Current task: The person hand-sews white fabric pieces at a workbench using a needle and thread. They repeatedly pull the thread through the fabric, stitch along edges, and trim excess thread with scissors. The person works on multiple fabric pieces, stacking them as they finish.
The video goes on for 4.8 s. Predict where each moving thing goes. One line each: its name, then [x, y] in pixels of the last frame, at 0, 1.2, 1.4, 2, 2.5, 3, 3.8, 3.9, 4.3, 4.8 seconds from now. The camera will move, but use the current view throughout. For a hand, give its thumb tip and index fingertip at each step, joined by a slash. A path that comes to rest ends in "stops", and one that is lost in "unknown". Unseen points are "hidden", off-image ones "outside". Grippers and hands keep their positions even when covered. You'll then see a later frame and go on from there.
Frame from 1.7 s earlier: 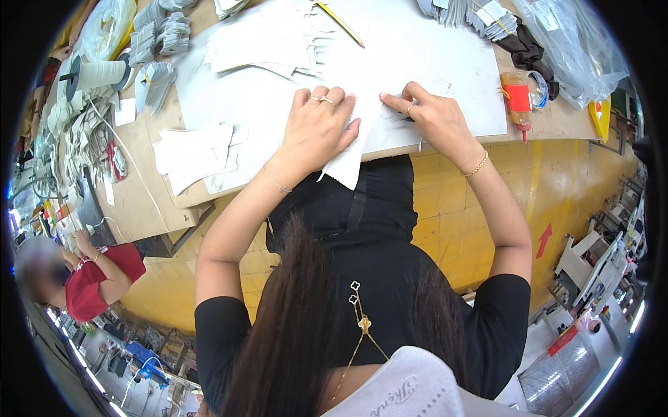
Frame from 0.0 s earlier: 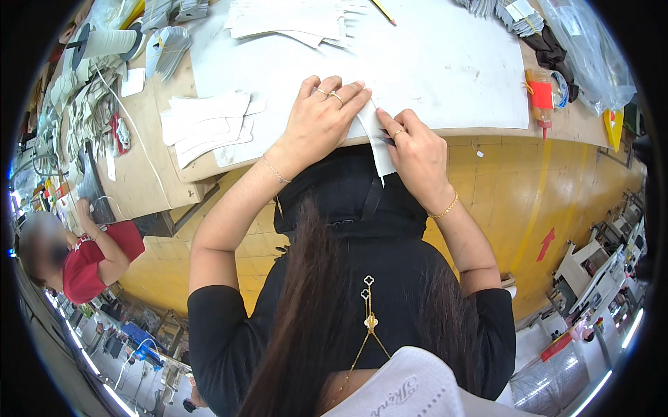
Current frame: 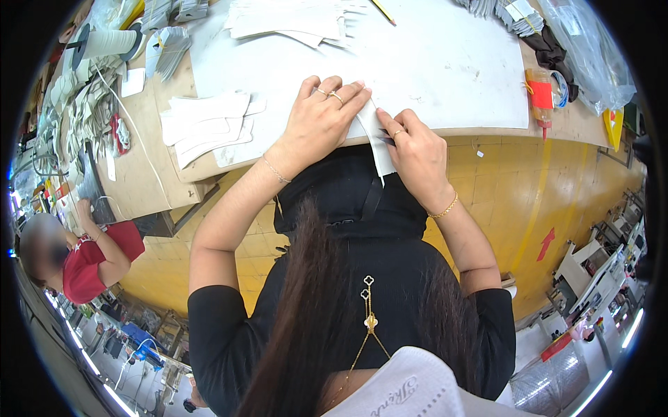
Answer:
white fabric piece: [367, 117] [362, 105] [363, 106] [359, 106] [345, 88] [341, 88] [332, 124] [315, 120] [274, 17] [274, 17]
small purple thread snips: [388, 140] [401, 147] [404, 149] [402, 146] [384, 123] [389, 127] [396, 134] [409, 126] [473, 111] [512, 139]
left hand: [348, 109]/[363, 93] [337, 107]/[350, 80] [337, 110]/[351, 84] [348, 125]/[363, 102] [347, 116]/[353, 92] [344, 113]/[357, 92] [353, 131]/[352, 128] [351, 122]/[349, 119] [409, 78]/[395, 23] [303, 92]/[323, 92]
right hand: [389, 138]/[379, 112] [408, 140]/[390, 120] [408, 143]/[390, 123] [411, 138]/[392, 118] [388, 115]/[371, 98] [398, 128]/[380, 106] [386, 133]/[389, 114] [400, 123]/[401, 107] [453, 88]/[454, 62] [497, 115]/[499, 92]

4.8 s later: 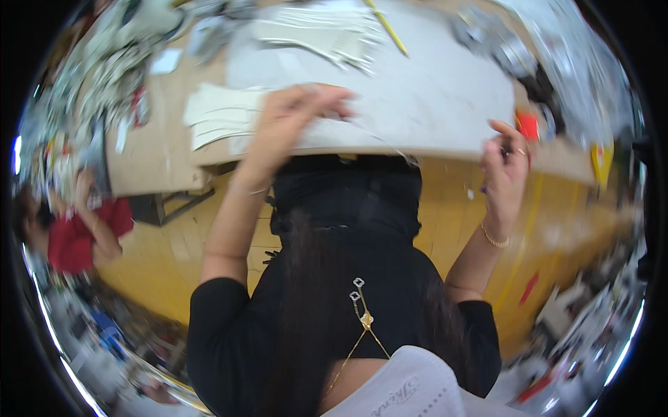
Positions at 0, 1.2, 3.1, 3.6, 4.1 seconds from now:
long thin white tape strip: [376, 137] [399, 175] [308, 155] [269, 241] [380, 158]
small purple thread snips: [499, 162] [464, 203] hidden hidden hidden
left hand: [326, 97]/[341, 103] [151, 151]/[165, 142] [22, 211]/[27, 191] unknown
right hand: [486, 140]/[489, 121] [486, 192]/[482, 192] [508, 232]/[513, 241] [399, 173]/[402, 166] [470, 176]/[472, 160]

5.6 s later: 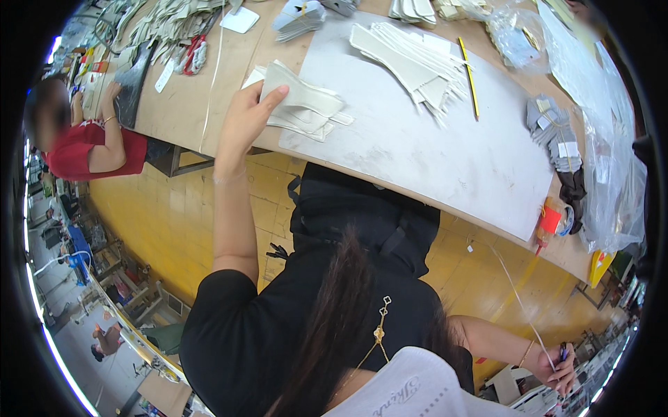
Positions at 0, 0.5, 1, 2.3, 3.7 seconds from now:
white fabric piece: [299, 92] [399, 159] [389, 156] [394, 162] [405, 173]
long thin white tape strip: [519, 300] [476, 234] [401, 148] [409, 163] [443, 194]
small purple thread snips: [563, 357] [449, 216] [423, 162] [435, 192] [474, 212]
left hand: [291, 88]/[285, 91] [390, 155]/[390, 136] [382, 169]/[389, 148] [384, 166]/[396, 139] [400, 193]/[418, 170]
right hand: [565, 392]/[567, 387] [463, 180]/[456, 184] [407, 144]/[403, 153] [421, 178]/[421, 187] [457, 201]/[461, 211]

